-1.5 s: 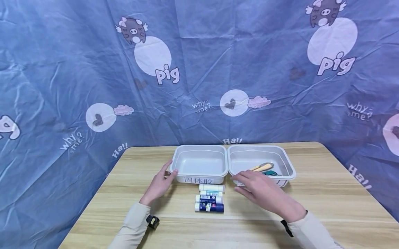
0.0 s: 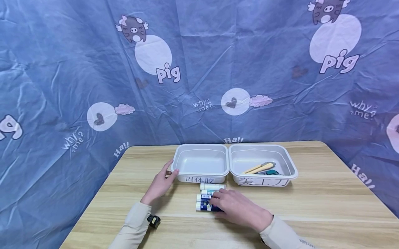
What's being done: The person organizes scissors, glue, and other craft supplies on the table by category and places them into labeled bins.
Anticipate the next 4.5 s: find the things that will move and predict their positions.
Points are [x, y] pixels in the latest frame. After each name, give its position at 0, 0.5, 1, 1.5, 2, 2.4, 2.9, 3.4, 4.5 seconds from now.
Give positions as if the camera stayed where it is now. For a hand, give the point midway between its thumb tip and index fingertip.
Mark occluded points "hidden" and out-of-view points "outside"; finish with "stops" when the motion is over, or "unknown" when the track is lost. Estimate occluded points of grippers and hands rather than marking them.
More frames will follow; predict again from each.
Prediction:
dark blue glue stick: [210, 207] [209, 208] [207, 209] [206, 199] [201, 180] [200, 164] [206, 154] [213, 157] [213, 162]
right hand: [216, 214] [218, 214] [215, 212] [215, 201] [210, 183] [208, 167] [213, 158] [218, 160] [220, 165]

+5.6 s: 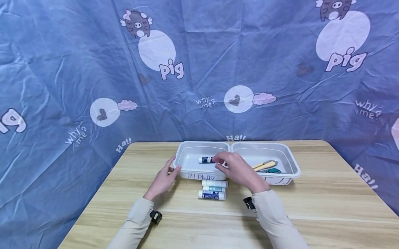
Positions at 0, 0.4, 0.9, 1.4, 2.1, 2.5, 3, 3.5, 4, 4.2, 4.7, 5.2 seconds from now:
blue glue stick with white ends: [212, 195] [212, 195] [212, 195] [210, 195] [207, 199] [205, 194] [203, 189] [200, 183] [199, 180] [199, 178] [201, 172] [204, 168]
right hand: [217, 166] [209, 175] [207, 189] [213, 198] [209, 203] [206, 198] [201, 191] [199, 186] [198, 181] [198, 179] [199, 175] [202, 171]

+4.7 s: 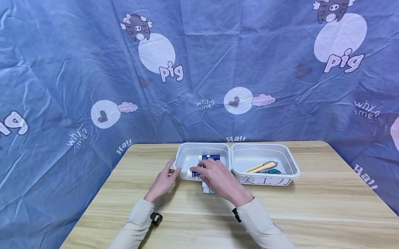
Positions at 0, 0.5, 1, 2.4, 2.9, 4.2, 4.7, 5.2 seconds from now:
blue glue stick with white ends: [201, 173] [204, 169] [206, 168] [207, 168] hidden [210, 168] stops
right hand: [199, 175] [202, 172] [204, 170] [208, 169] [209, 171] [211, 190] [213, 191] [213, 195]

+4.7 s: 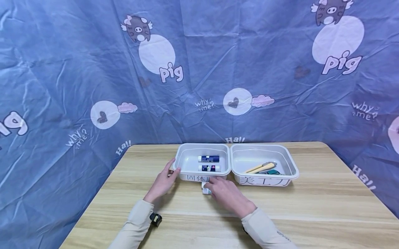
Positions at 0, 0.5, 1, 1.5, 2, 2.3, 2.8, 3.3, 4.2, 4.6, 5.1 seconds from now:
white and teal glue stick: [211, 191] [211, 194] [211, 195] [210, 190] [211, 186] [211, 185] [210, 182] [210, 179] [213, 175] stops
right hand: [212, 192] [213, 195] [212, 195] [212, 189] [212, 188] [211, 187] [212, 184] [212, 182] [217, 176] stops

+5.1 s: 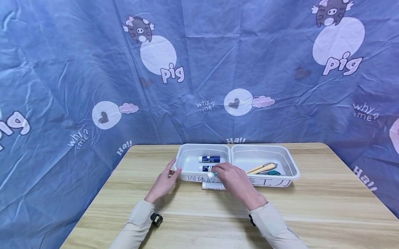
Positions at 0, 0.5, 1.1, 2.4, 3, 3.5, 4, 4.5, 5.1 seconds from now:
right hand: [219, 175] [217, 175] [219, 174] [216, 183] [217, 191] stops

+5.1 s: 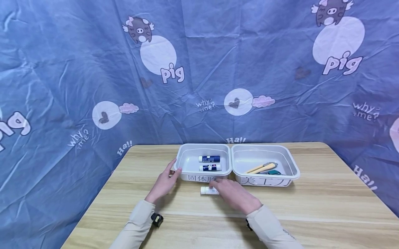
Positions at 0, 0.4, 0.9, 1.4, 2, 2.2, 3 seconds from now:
white glue stick: [213, 191] [213, 189] [212, 187] [210, 184] [210, 177] [211, 174] [214, 171]
right hand: [219, 192] [218, 189] [219, 188] [217, 187] [218, 179] [219, 177] [223, 174]

